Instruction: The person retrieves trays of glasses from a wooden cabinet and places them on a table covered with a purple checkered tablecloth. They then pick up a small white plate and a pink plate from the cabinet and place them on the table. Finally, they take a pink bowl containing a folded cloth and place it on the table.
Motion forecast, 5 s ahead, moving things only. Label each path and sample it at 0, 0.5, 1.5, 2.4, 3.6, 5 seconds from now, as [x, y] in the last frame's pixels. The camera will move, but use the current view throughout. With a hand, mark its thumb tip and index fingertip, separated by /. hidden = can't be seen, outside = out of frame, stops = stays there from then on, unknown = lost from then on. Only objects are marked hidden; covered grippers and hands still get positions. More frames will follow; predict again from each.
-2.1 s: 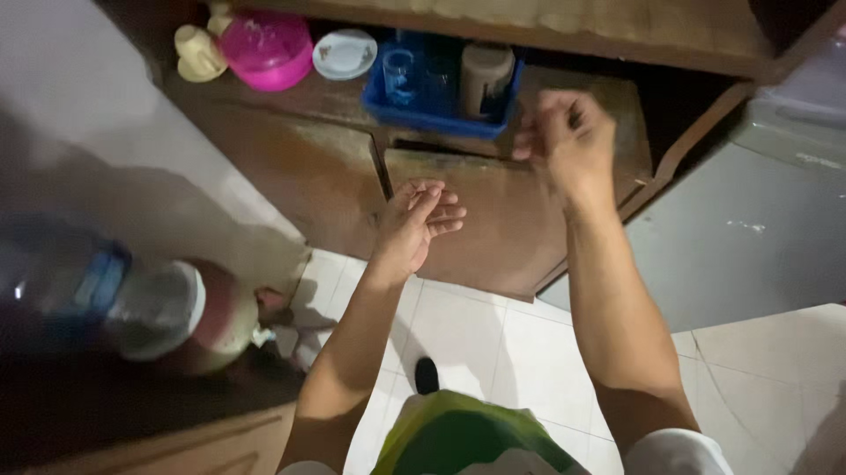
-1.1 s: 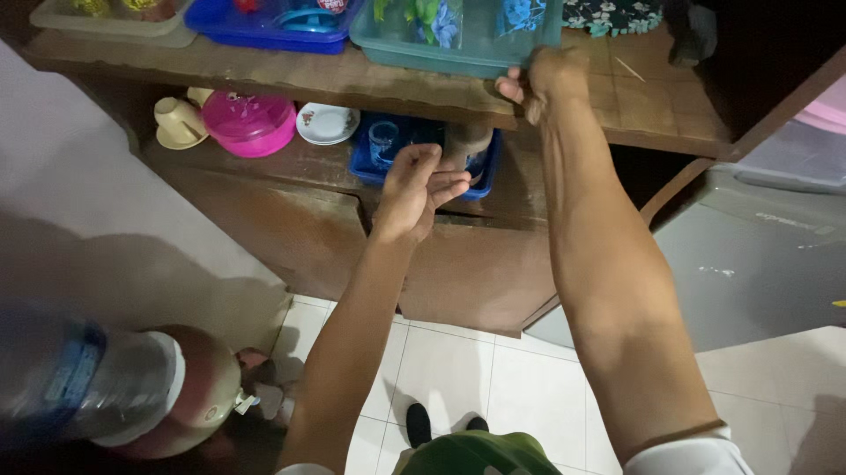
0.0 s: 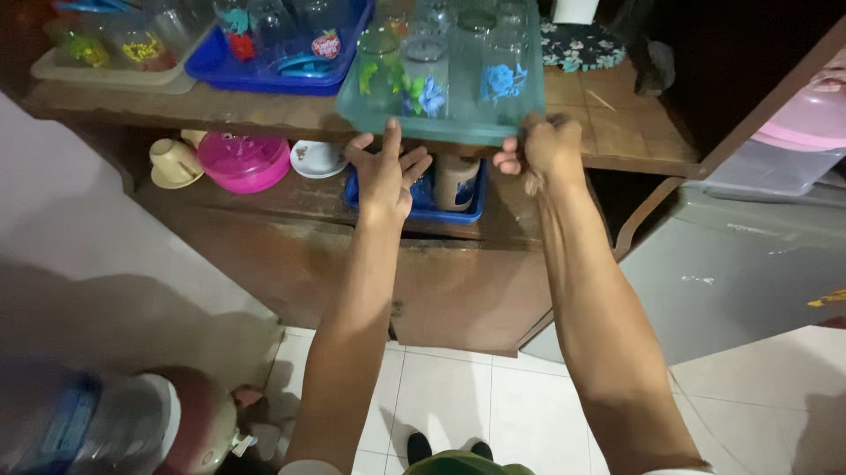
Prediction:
teal tray of clear glasses: [444, 66] [447, 82] [451, 97] [443, 106] [499, 135] [662, 384]
left hand: [393, 125]/[371, 135] [400, 140]/[362, 148] [400, 163]/[358, 171] [308, 139]/[363, 131] [382, 167]/[409, 154] [543, 405]/[556, 376]
right hand: [528, 115]/[515, 125] [541, 144]/[540, 150] [517, 160]/[513, 148] [524, 175]/[517, 168] [601, 215]/[582, 190] outside/[746, 448]

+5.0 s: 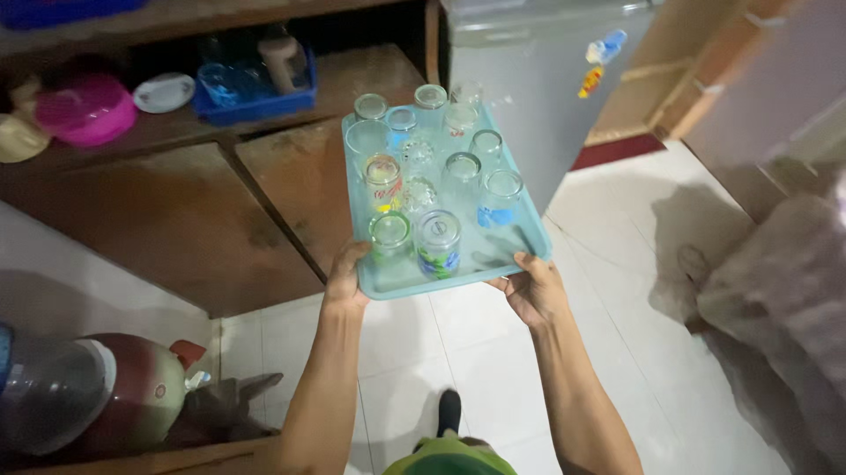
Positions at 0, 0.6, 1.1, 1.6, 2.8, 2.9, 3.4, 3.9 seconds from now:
teal tray of clear glasses: [436, 195] [546, 271] [677, 312] [807, 333] outside outside outside outside
left hand: [368, 246]/[382, 228] [473, 305]/[493, 282] [595, 331]/[613, 312] [717, 336]/[741, 323] [788, 276]/[798, 270] [789, 273]/[799, 266] [804, 263]/[819, 262] [820, 272]/[823, 271]
right hand: [516, 253]/[504, 232] [615, 354]/[602, 325] [743, 410]/[725, 379] outside outside outside outside outside

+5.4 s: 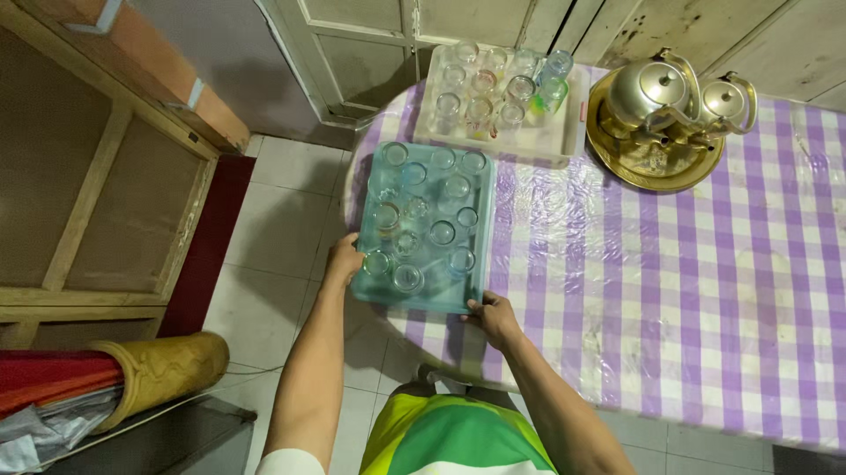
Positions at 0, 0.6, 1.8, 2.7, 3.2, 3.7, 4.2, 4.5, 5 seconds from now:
teal tray of clear glasses: [423, 227] [421, 221] [417, 216] [409, 192] [409, 192] [409, 192] hidden hidden hidden
left hand: [367, 258]/[359, 234] [360, 251]/[352, 232] [346, 251]/[344, 242] [401, 300]/[396, 315] [381, 395]/[370, 381] outside outside outside outside
right hand: [471, 298]/[466, 297] [467, 294]/[462, 291] [473, 277]/[482, 265] [461, 282]/[453, 276] [399, 366]/[387, 363] outside outside outside outside

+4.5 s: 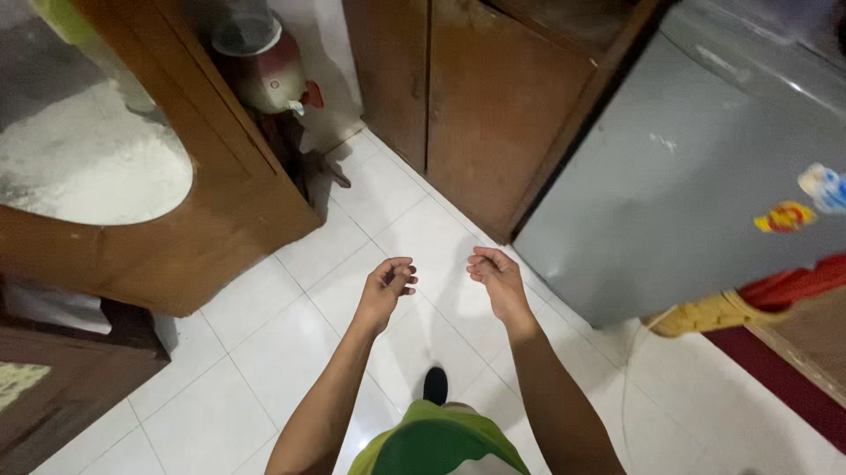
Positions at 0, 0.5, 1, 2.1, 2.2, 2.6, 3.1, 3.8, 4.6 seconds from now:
left hand: [407, 270]/[412, 262] [378, 200]/[385, 195] [384, 123]/[392, 123] outside/[387, 2] [392, 4]/[387, 6] [383, 1]/outside [354, 14]/[350, 11] outside outside
right hand: [480, 259]/[473, 252] [452, 189]/[448, 186] [458, 122]/[456, 122] [465, 28]/[464, 38] [464, 26]/[462, 32] [459, 32]/[459, 33] [437, 59]/[440, 61] [436, 33]/[435, 25] [425, 47]/[432, 44]

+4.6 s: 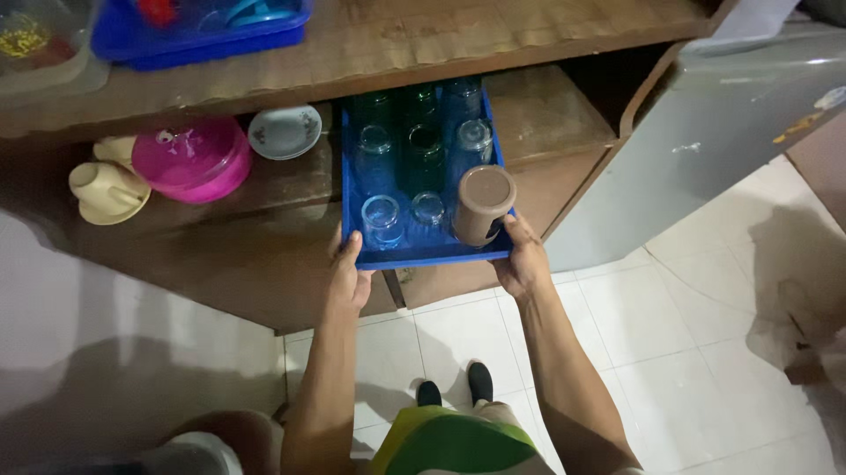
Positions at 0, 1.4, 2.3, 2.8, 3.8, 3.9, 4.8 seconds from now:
blue tray of glasses and a brown mug: [423, 172] [439, 193] [630, 286] [824, 410] outside outside outside
left hand: [358, 233]/[358, 209] [374, 215]/[366, 179] [542, 283]/[534, 242] [703, 361]/[694, 321] outside outside outside
right hand: [509, 215]/[494, 200] [529, 242]/[519, 220] [704, 361]/[690, 331] outside outside outside outside

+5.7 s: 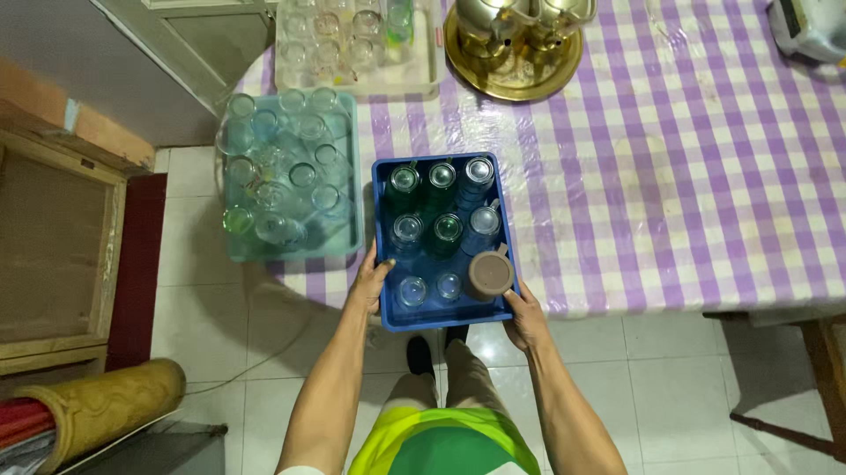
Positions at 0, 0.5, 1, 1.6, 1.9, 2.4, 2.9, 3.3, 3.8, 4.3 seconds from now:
blue tray of glasses and a brown mug: [442, 240] [443, 213] [433, 197] [423, 176] [421, 172] stops
left hand: [395, 261]/[385, 233] [391, 248]/[377, 223] [369, 234]/[362, 211] [363, 235]/[359, 217] [367, 244]/[362, 223] [370, 249]/[364, 226] [377, 250]/[368, 224] [368, 264]/[363, 236] [374, 285]/[367, 264] [368, 303]/[355, 290]
right hand: [504, 290]/[503, 269] [502, 264]/[501, 251] [489, 251]/[487, 242] [479, 239]/[478, 233] [477, 229]/[476, 223] [476, 224]/[479, 217] [480, 232]/[485, 215] [482, 251]/[487, 237] [442, 276]/[441, 264] [416, 279]/[408, 269]

